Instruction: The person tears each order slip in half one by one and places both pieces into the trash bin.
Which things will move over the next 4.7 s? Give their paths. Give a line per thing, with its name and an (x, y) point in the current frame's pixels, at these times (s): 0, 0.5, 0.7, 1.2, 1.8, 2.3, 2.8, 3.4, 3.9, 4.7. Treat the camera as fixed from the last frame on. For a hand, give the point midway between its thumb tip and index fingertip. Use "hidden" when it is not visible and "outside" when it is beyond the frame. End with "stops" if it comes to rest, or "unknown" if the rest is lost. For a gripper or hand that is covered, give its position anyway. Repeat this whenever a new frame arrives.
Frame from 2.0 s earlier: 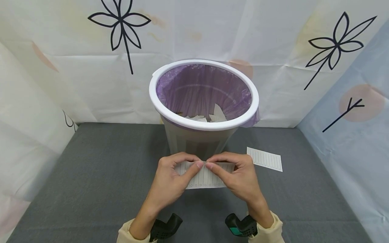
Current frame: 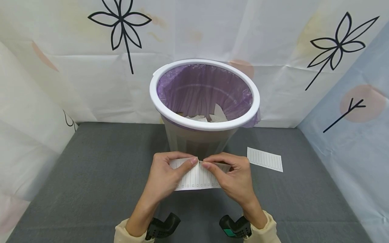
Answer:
white lined order slip: (199, 175) (197, 175) (197, 175) (193, 173) (187, 171) (183, 168) (181, 167) (176, 166) (165, 157) (154, 59)
half of a white lined order slip: hidden hidden hidden hidden hidden hidden hidden (223, 174) (245, 155) (285, 66)
left hand: (196, 161) (195, 160) (195, 160) (194, 158) (190, 155) (186, 153) (183, 151) (181, 152) (168, 139) (156, 26)
right hand: (203, 165) (204, 164) (204, 163) (205, 163) (208, 162) (210, 162) (212, 162) (218, 162) (249, 139) (292, 32)

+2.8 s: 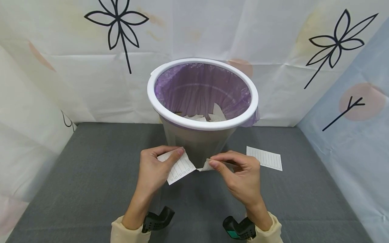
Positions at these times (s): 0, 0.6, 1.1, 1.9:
white lined order slip: (179, 167) (175, 166) (163, 158) (150, 59)
half of a white lined order slip: hidden (221, 173) (243, 155) (283, 64)
left hand: (182, 151) (180, 152) (166, 139) (151, 25)
right hand: (210, 162) (217, 162) (247, 139) (290, 30)

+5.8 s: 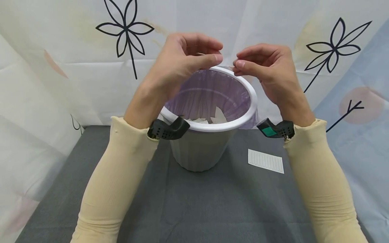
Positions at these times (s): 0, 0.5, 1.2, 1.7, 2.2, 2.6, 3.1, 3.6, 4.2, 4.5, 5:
left hand: (221, 54) (226, 88) (254, 142) (266, 158) (261, 160) (256, 158) (254, 155) (253, 157) (254, 162) (255, 164) (249, 160)
right hand: (237, 61) (253, 86) (270, 123) (276, 137) (274, 147) (274, 153) (275, 158) (272, 161) (269, 164) (268, 165) (263, 161)

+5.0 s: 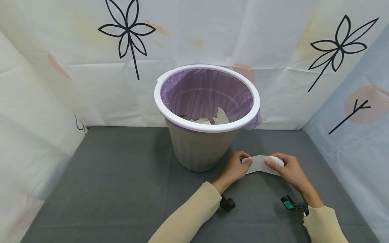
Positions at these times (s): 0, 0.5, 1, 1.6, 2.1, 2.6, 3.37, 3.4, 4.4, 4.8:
white lined order slip: (262, 165) (255, 165) (237, 167) (213, 167) (207, 166) (205, 169) (204, 172) (204, 172) (205, 175) (205, 177)
left hand: (252, 160) (246, 162) (226, 163) (201, 160) (197, 160) (198, 160) (201, 164) (201, 164) (206, 170) (206, 170)
right hand: (266, 161) (259, 161) (244, 164) (225, 161) (217, 161) (214, 163) (213, 165) (212, 165) (208, 170) (207, 172)

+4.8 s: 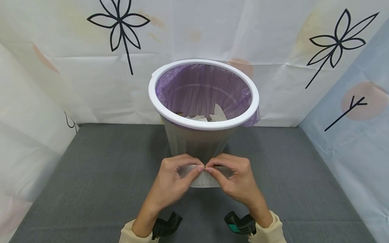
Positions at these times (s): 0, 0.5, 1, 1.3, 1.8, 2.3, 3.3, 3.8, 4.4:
white lined order slip: (204, 178) (200, 180) (190, 176) (185, 173) (176, 167) (176, 166) (167, 158) (145, 121) (164, 75)
half of a white lined order slip: hidden hidden hidden hidden (229, 169) (231, 168) (248, 158) (275, 122) (263, 73)
left hand: (203, 169) (203, 167) (194, 160) (189, 156) (181, 153) (180, 153) (170, 143) (150, 99) (173, 52)
right hand: (205, 171) (205, 169) (210, 167) (212, 165) (225, 160) (228, 158) (245, 147) (275, 103) (261, 49)

